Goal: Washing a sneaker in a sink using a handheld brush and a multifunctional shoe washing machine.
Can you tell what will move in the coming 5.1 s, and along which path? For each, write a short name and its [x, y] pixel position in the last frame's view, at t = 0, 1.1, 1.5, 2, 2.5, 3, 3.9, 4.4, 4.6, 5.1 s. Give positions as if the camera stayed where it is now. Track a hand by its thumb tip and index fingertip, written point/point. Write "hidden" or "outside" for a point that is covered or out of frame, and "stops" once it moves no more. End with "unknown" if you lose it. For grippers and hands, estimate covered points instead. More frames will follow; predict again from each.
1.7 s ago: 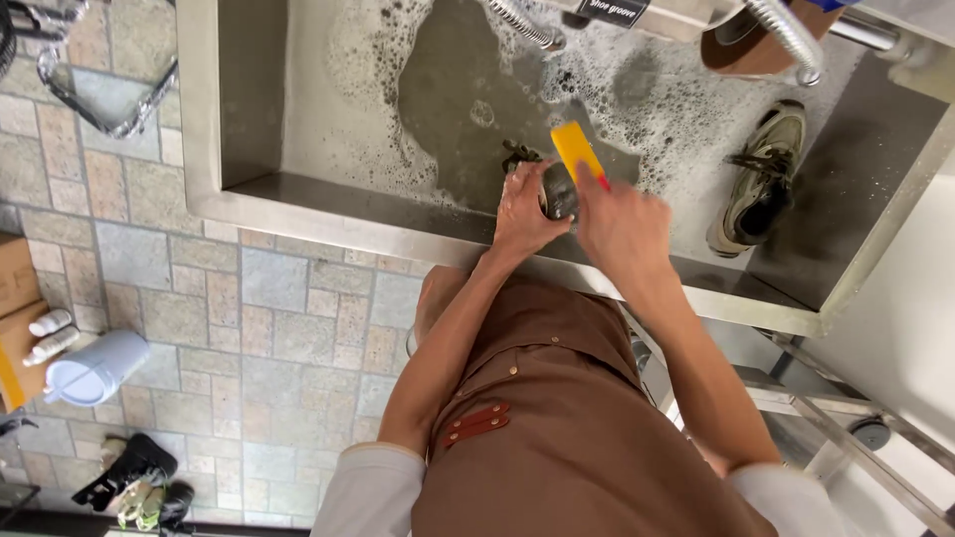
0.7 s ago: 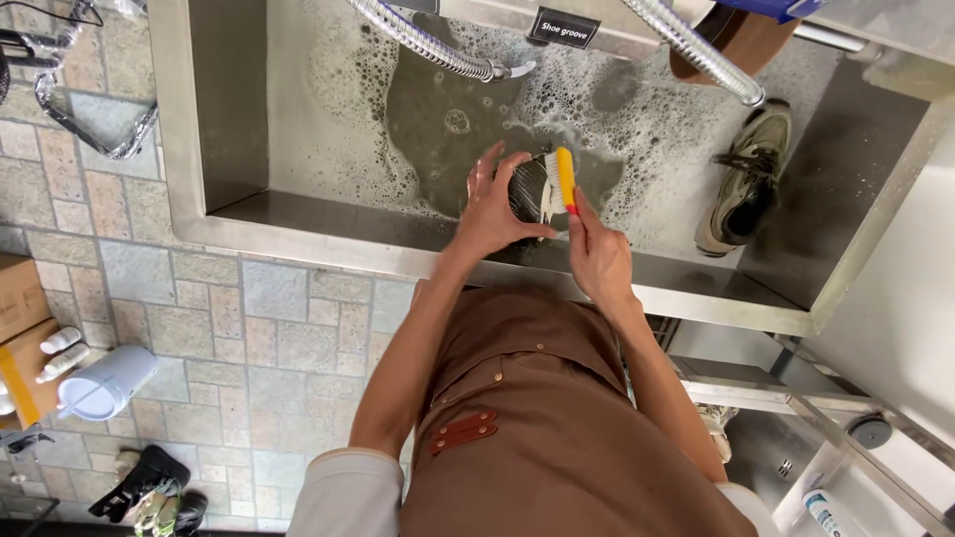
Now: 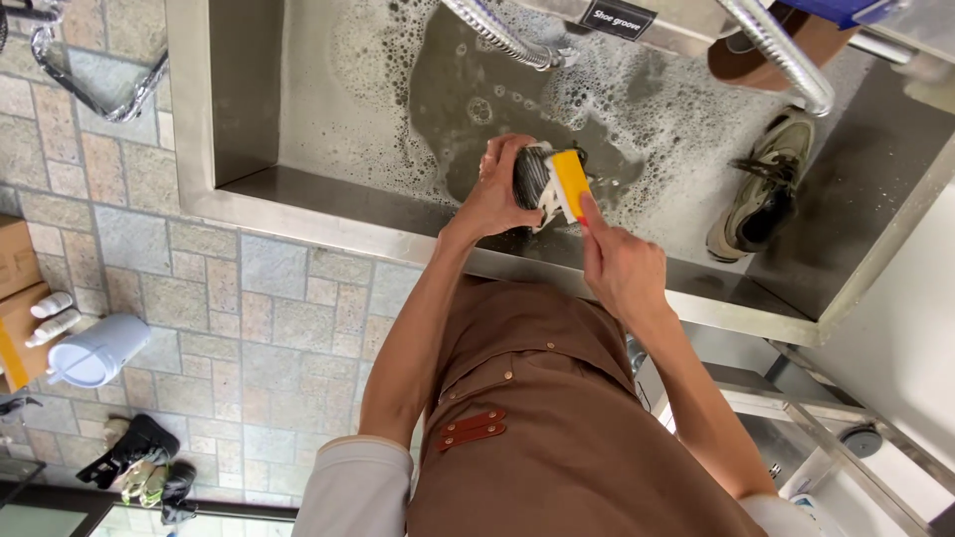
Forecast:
cream and green sneaker: [539, 182] [609, 201] [612, 197] [607, 184] [598, 176] [591, 179] [568, 176] [557, 163] [553, 155] [553, 169]
yellow scrub brush with red handle: [573, 191] [640, 181] [624, 216] [624, 186] [642, 156] [643, 136] [605, 143] [604, 132] [622, 116] [597, 138]
left hand: [540, 217]/[530, 141] [611, 245]/[619, 162] [616, 236]/[613, 154] [608, 222]/[608, 141] [603, 216]/[595, 131] [587, 216]/[586, 137] [565, 213]/[551, 134] [565, 195]/[524, 124] [568, 183]/[528, 117] [561, 201]/[525, 123]
right hand: [583, 221]/[585, 188] [628, 218]/[640, 178] [608, 266]/[623, 221] [615, 230]/[625, 189] [625, 197]/[642, 160] [639, 167]/[648, 138] [619, 173]/[618, 150] [604, 165]/[611, 138] [615, 159]/[644, 128] [601, 174]/[610, 133]

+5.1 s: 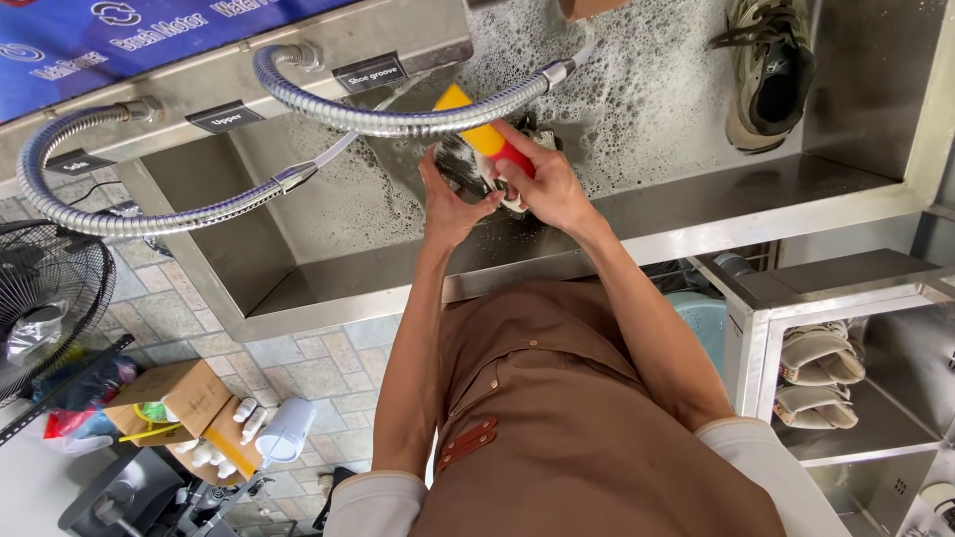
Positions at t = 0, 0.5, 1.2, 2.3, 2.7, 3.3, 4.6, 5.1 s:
cream and green sneaker: [480, 170] [508, 209] [535, 207] [533, 185] [524, 209] [512, 188] [519, 200] [528, 199]
yellow scrub brush with red handle: [482, 134] [519, 189] [575, 224] [475, 251] [544, 225] [620, 125] [541, 215] [562, 205]
left hand: [501, 196]/[435, 143] [509, 258]/[460, 191] [529, 268]/[505, 220] [514, 259]/[479, 221] [517, 264]/[482, 228] [512, 255]/[459, 223] [516, 263]/[470, 225] [518, 265]/[482, 227]
right hand: [501, 166]/[496, 120] [552, 183]/[544, 175] [601, 208]/[606, 227] [503, 218]/[515, 232] [568, 209]/[577, 219] [641, 137]/[648, 144] [567, 198]/[576, 207] [577, 187]/[594, 201]

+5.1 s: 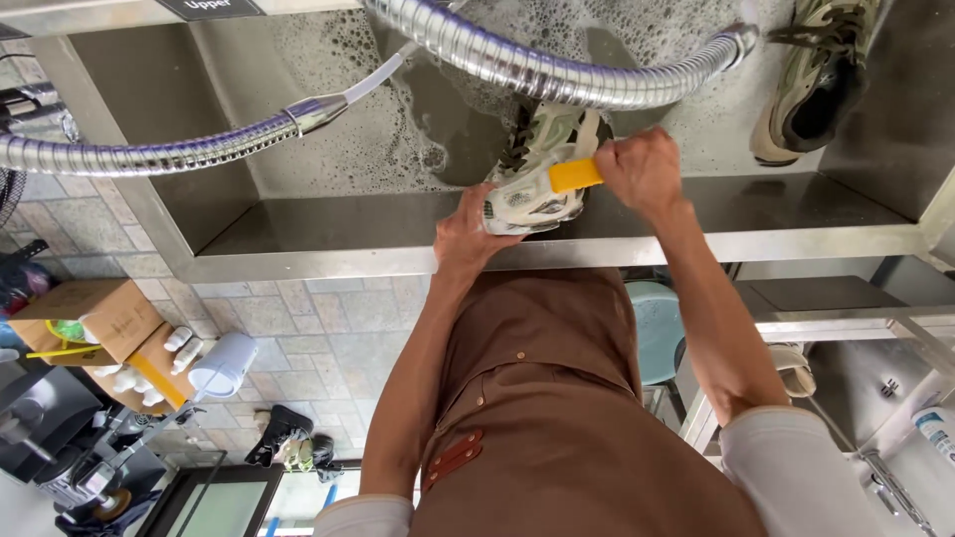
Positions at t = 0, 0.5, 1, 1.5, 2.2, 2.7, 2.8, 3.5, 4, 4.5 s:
cream and green sneaker: [545, 161] [540, 164] [542, 150] [547, 151] [552, 155] [542, 150] [553, 134] [530, 158] [533, 134] [527, 138]
yellow scrub brush with red handle: [582, 173] [572, 193] [516, 209] [481, 224] [588, 203] [562, 188] [480, 221] [579, 149] [622, 117] [607, 125]
left hand: [522, 235]/[488, 186] [521, 236]/[488, 183] [522, 229]/[486, 180] [517, 225]/[492, 185] [528, 231]/[500, 181] [526, 226]/[486, 178] [513, 217]/[486, 180] [514, 225]/[470, 185] [506, 222]/[473, 196] [505, 225]/[468, 195]
right hand: [601, 155]/[619, 175] [601, 170]/[614, 195] [557, 182]/[561, 202] [536, 190]/[542, 211] [629, 189]/[635, 212] [594, 174]/[601, 188] [523, 201]/[528, 201] [615, 142]/[619, 149] [638, 95]/[646, 124] [581, 108]/[592, 104]

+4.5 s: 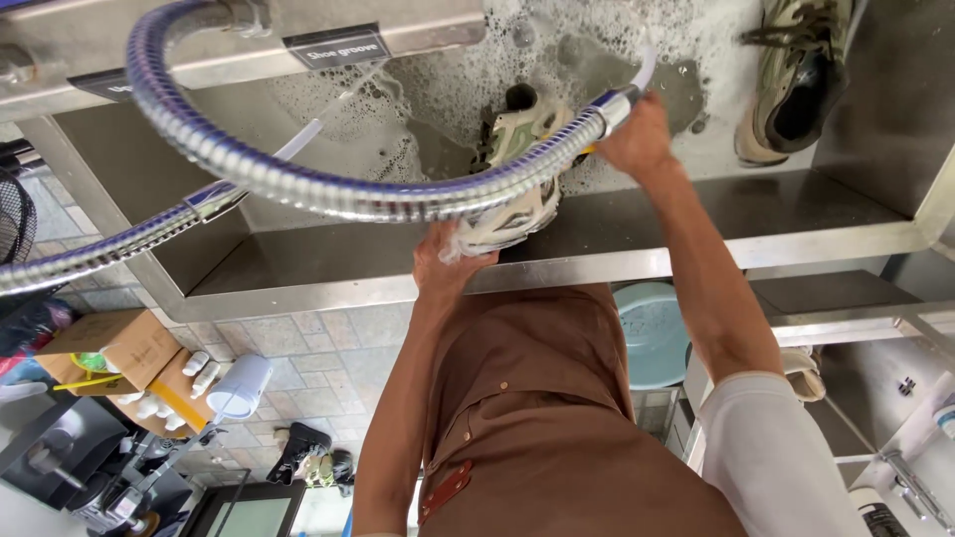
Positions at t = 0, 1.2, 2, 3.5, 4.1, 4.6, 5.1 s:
cream and green sneaker: [513, 164] [522, 152] [513, 172] [506, 156] [515, 150] [483, 145] [476, 140]
yellow scrub brush with red handle: [591, 148] [470, 252] [667, 99] [506, 179] [641, 99] [504, 229] [491, 218]
left hand: [496, 251]/[458, 222] [492, 257]/[454, 219] [497, 244]/[451, 203] [497, 255]/[463, 211] [494, 252]/[457, 220] [494, 234]/[460, 211] [490, 230]/[467, 208]
right hand: [563, 133]/[575, 129] [502, 212]/[515, 218] [668, 108]/[691, 130] [520, 233]/[526, 192] [613, 110]/[624, 100] [504, 259]/[510, 234] [503, 255]/[501, 210]

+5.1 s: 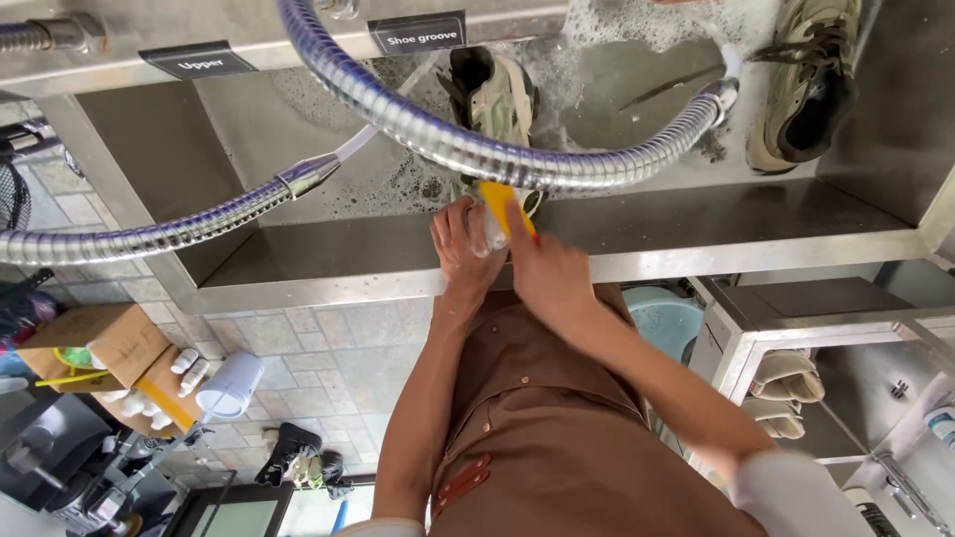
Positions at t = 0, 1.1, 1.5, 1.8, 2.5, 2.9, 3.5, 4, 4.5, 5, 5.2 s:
cream and green sneaker: [494, 131] [481, 134] [471, 134] [463, 136] [467, 156] [461, 149] [450, 142] [448, 139] [451, 120] [457, 118] [455, 112]
yellow scrub brush with red handle: [507, 210] [557, 85] [496, 165] [506, 213] [490, 173] [572, 79] [474, 181] [482, 158] [467, 150] [482, 121] [495, 31]
left hand: [504, 223]/[483, 200] [508, 217]/[475, 202] [496, 211]/[466, 204] [498, 219]/[464, 205] [498, 233]/[451, 212] [492, 222]/[445, 207] [493, 221]/[439, 189] [492, 226]/[445, 188] [491, 221]/[460, 206] [507, 225]/[457, 184] [498, 219]/[451, 187]
right hand: [518, 248]/[519, 203] [571, 110]/[565, 86] [511, 208]/[511, 184] [516, 249]/[516, 214] [504, 217]/[499, 169] [521, 90]/[529, 64] [493, 219]/[489, 172] [494, 199]/[492, 156] [483, 186]/[472, 137] [488, 158]/[495, 115] [501, 49]/[502, 26]

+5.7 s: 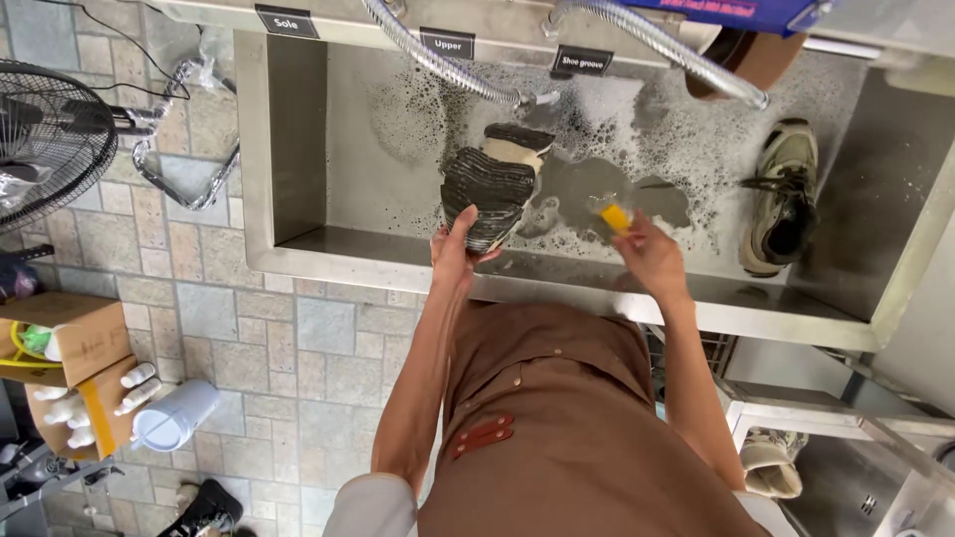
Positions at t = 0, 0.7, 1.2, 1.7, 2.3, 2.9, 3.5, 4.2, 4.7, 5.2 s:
cream and green sneaker: [492, 185] [583, 207] [671, 204] [735, 198] [789, 206] [825, 213] [750, 226] [757, 156] [772, 132] [772, 139]
left hand: [471, 211]/[475, 213] [485, 229]/[511, 234] [572, 206]/[568, 185] [649, 212]/[619, 165] [715, 248]/[667, 161] [748, 275]/[707, 169] [676, 235]/[628, 183] [682, 152]/[625, 136] [686, 129]/[636, 117] [703, 112]/[663, 105]
right hand: [615, 240]/[634, 210] [698, 162]/[653, 155] [794, 173]/[741, 164] [891, 177]/[828, 158] [944, 194]/[876, 163] outside/[918, 151] [882, 223]/[827, 202] [882, 133]/[856, 129] [909, 110]/[878, 112] [899, 147]/[874, 144]

